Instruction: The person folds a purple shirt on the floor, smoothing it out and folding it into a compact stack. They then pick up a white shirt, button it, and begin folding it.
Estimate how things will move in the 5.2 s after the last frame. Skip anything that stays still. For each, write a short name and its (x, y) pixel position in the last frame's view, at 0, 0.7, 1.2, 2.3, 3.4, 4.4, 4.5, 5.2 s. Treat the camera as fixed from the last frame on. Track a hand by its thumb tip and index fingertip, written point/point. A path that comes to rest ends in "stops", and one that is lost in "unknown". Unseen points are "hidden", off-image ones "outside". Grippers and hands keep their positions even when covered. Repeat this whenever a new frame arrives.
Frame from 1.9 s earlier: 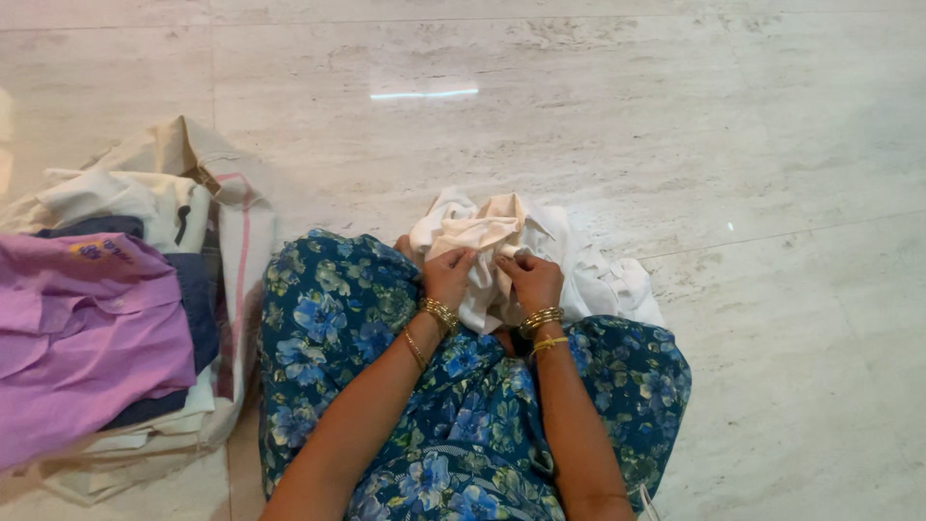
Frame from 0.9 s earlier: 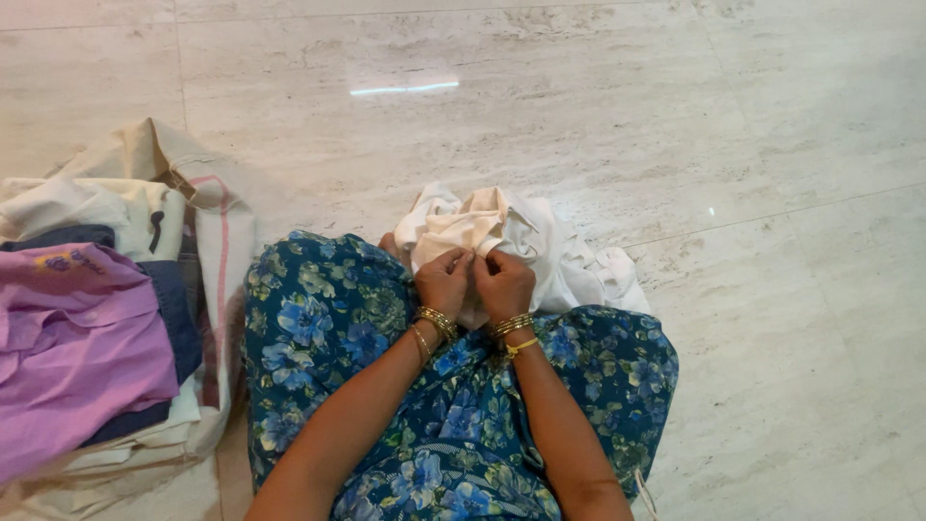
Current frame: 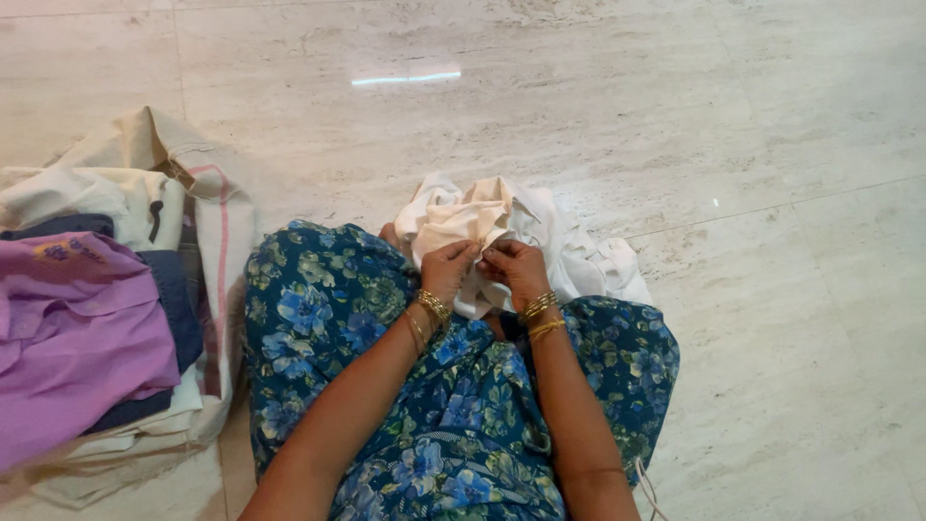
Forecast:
white shirt: (477, 227) (474, 228) (473, 229) (451, 225) (463, 207) (463, 206) (461, 207) (462, 197)
left hand: (474, 248)/(477, 244) (467, 246)/(469, 245) (471, 244)/(476, 248) (420, 145)/(422, 151) (435, 153)/(437, 154) (463, 217)/(464, 220) (460, 219)/(462, 222) (454, 218)/(457, 221)
right hand: (488, 252)/(487, 250) (472, 251)/(474, 246) (484, 248)/(484, 242) (489, 223)/(494, 210) (457, 223)/(471, 208) (468, 228)/(478, 223) (470, 228)/(482, 220) (483, 225)/(486, 220)

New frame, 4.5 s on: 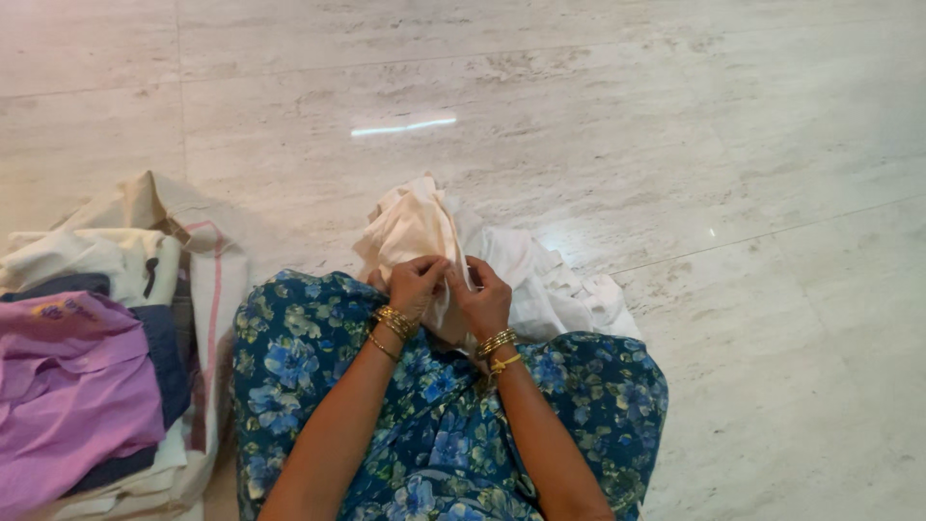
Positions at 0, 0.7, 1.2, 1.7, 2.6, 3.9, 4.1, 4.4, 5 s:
left hand: (447, 261)/(449, 264) (442, 261)/(445, 263) (445, 266)/(443, 266) (448, 273)/(444, 274) (448, 271)/(447, 271) (453, 272)/(456, 273) (459, 277)/(460, 277) stops

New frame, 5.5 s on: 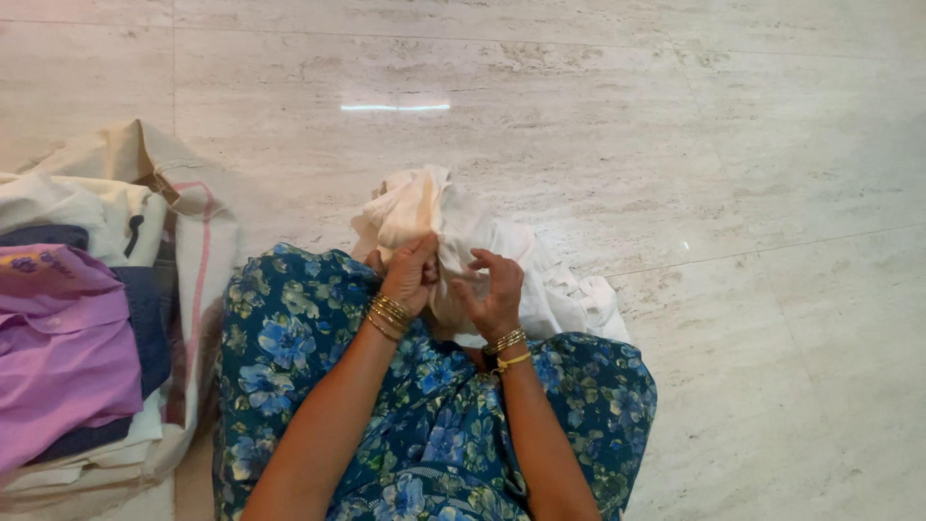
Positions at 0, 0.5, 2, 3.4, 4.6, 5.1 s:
white shirt: (449, 237) (442, 247) (448, 254) (448, 262) (457, 237) (454, 238)
left hand: (434, 239)/(436, 248) (421, 225)/(425, 233) (434, 228)/(438, 237) (425, 236)/(434, 236) (459, 260)/(466, 261) (456, 260)/(462, 259)
right hand: (465, 274)/(474, 257) (481, 272)/(474, 256) (471, 284)/(478, 263) (469, 290)/(475, 273) (536, 267)/(534, 259) (528, 263)/(531, 269)

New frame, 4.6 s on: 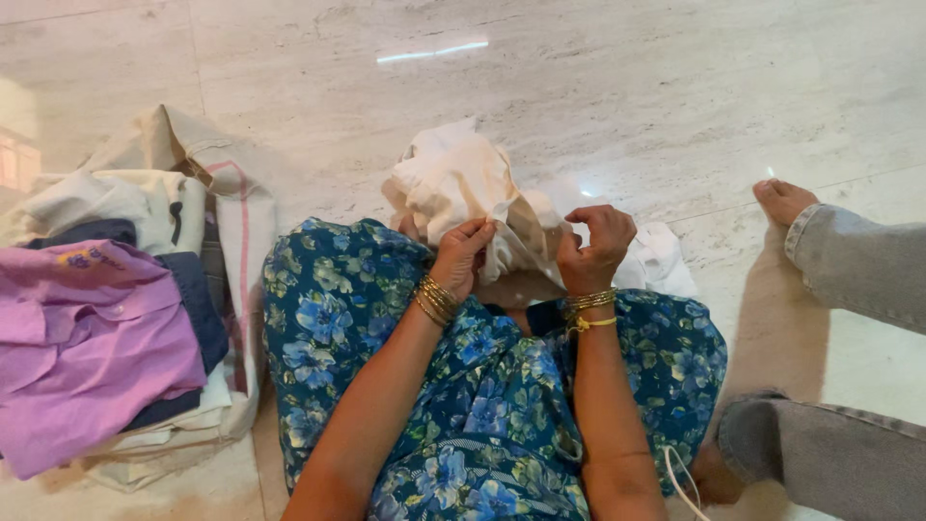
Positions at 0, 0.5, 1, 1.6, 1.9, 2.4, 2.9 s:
left hand: (490, 223)/(498, 223) (487, 223)/(494, 221) (501, 238)/(502, 234) (506, 238)/(512, 239) (507, 242)/(507, 242) (505, 243)/(502, 238) (509, 258)/(511, 254)
right hand: (574, 228)/(572, 220) (567, 224)/(570, 230) (535, 248)/(542, 241) (517, 240)/(522, 231) (515, 246)/(520, 238) (520, 242)/(517, 239) (519, 255)/(524, 253)

